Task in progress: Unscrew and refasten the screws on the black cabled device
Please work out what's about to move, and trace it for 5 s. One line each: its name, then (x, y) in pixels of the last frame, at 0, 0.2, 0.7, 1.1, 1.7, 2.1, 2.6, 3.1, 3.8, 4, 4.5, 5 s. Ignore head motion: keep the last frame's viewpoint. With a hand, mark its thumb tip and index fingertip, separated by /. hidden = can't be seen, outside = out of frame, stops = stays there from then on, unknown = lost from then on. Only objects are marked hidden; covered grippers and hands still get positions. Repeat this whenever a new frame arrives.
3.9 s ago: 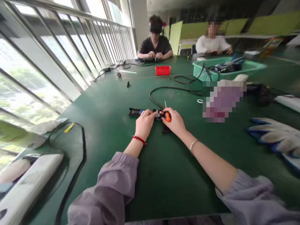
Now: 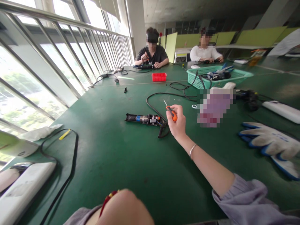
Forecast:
black cabled device: (146, 119) (146, 119) (146, 115) (146, 116) (145, 115) (145, 113) (144, 111) (143, 111) (144, 112) (144, 112) (144, 114) (144, 115)
orange and black screwdriver: (171, 111) (169, 100) (165, 101) (164, 103) (163, 102) (161, 97) (159, 97) (158, 96) (159, 99) (159, 98) (159, 101) (159, 104)
right hand: (168, 112)/(170, 109) (166, 103)/(168, 99) (165, 96)/(165, 102) (164, 98)/(164, 104) (164, 96)/(164, 103) (163, 96)/(164, 91) (164, 96)/(163, 88) (161, 96)/(162, 87) (158, 93)/(161, 99) (161, 97)/(162, 91) (163, 100)/(162, 94) (164, 104)/(161, 98)

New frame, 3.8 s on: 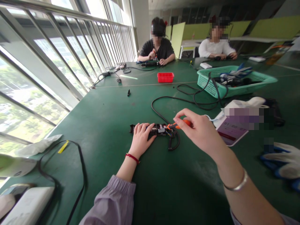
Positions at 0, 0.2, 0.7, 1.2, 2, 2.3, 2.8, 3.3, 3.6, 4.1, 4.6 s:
orange and black screwdriver: (175, 126) (174, 123) (175, 127) (174, 131) (175, 132) (173, 131) (173, 129) (173, 130) (173, 128) stops
right hand: (174, 120)/(177, 123) (178, 123)/(179, 114) (180, 128)/(179, 118) (181, 132)/(178, 124) (172, 130)/(183, 133) (177, 132)/(174, 130) (176, 130)/(174, 124) (174, 128)/(175, 128) (177, 125)/(174, 116) (176, 128)/(175, 117) (176, 127)/(175, 115)

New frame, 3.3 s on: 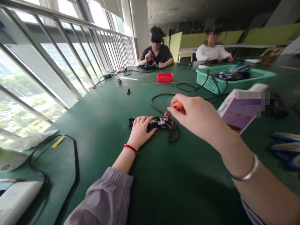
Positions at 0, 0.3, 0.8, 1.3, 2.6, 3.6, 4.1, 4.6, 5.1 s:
orange and black screwdriver: (171, 111) (171, 107) (171, 107) (171, 107) (171, 112) (171, 105) (173, 109) stops
right hand: (173, 108)/(173, 109) (175, 103)/(172, 94) (175, 107)/(173, 96) (175, 107)/(173, 94) (168, 112)/(169, 102) (175, 102)/(171, 93) (171, 103)/(172, 99) (170, 105)/(174, 106) (174, 106)/(175, 106)

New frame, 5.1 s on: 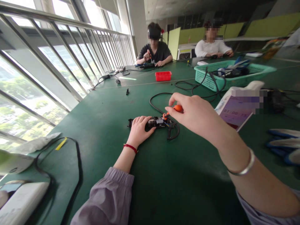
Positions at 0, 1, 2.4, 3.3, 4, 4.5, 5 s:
orange and black screwdriver: (170, 112) (166, 113) (166, 110) (186, 135) (184, 141) (182, 140) (182, 140)
left hand: (155, 127)/(153, 118) (155, 128)/(152, 119) (155, 128)/(153, 119) (160, 133)/(156, 125) (154, 130)/(153, 123) (151, 131)/(153, 123) (150, 131)/(153, 122)
right hand: (170, 109)/(171, 108) (165, 111)/(166, 112) (167, 109)/(166, 102) (190, 141)/(193, 132) (187, 146)/(187, 136) (186, 147)/(188, 138) (184, 146)/(185, 139)

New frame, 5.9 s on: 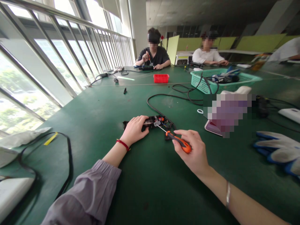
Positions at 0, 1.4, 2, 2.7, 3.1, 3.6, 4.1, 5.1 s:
orange and black screwdriver: (175, 137) (176, 141) (176, 137) (179, 133) (179, 133) (181, 130) (180, 132) (172, 142)
left hand: (147, 128)/(149, 120) (146, 129)/(148, 121) (145, 127)/(150, 115) (146, 125)/(147, 117) (146, 125)/(148, 118) (147, 125)/(148, 117) (148, 125)/(148, 117) (144, 124)/(142, 117)
right hand: (175, 140)/(175, 135) (177, 144)/(177, 138) (180, 140)/(176, 137) (183, 140)/(179, 134) (185, 133)/(180, 132) (185, 133)/(187, 126) (185, 132)/(187, 125) (175, 143)/(173, 140)

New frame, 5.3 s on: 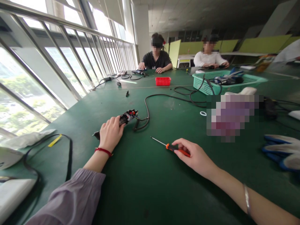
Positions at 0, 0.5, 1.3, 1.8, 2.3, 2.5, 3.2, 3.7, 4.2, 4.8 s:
black cabled device: (120, 122) (93, 124) (145, 119) (148, 119) (148, 119) (148, 119) (148, 119) (148, 119) (144, 123) (145, 124)
orange and black screwdriver: (172, 148) (171, 150) (169, 152) (169, 152) (170, 152) (170, 152) (184, 131) (181, 137) (174, 145) (174, 145)
small black screw: hidden hidden (112, 125) (113, 126) (114, 126) (114, 126) (133, 131) (148, 134) hidden hidden
left hand: (123, 124)/(121, 119) (98, 125)/(95, 119) (146, 122)/(147, 114) (123, 116)/(128, 111) (110, 127)/(118, 121) (110, 128)/(115, 127) (148, 136)/(149, 137) (141, 131)/(143, 129) (144, 125)/(146, 124) (147, 126)/(149, 126)
right hand: (176, 152)/(173, 148) (174, 156)/(172, 151) (173, 158)/(169, 152) (174, 159)/(169, 153) (174, 159)/(169, 153) (174, 159)/(170, 153) (187, 135)/(189, 129) (183, 139)/(185, 141) (177, 147)/(180, 150) (177, 147)/(179, 149)

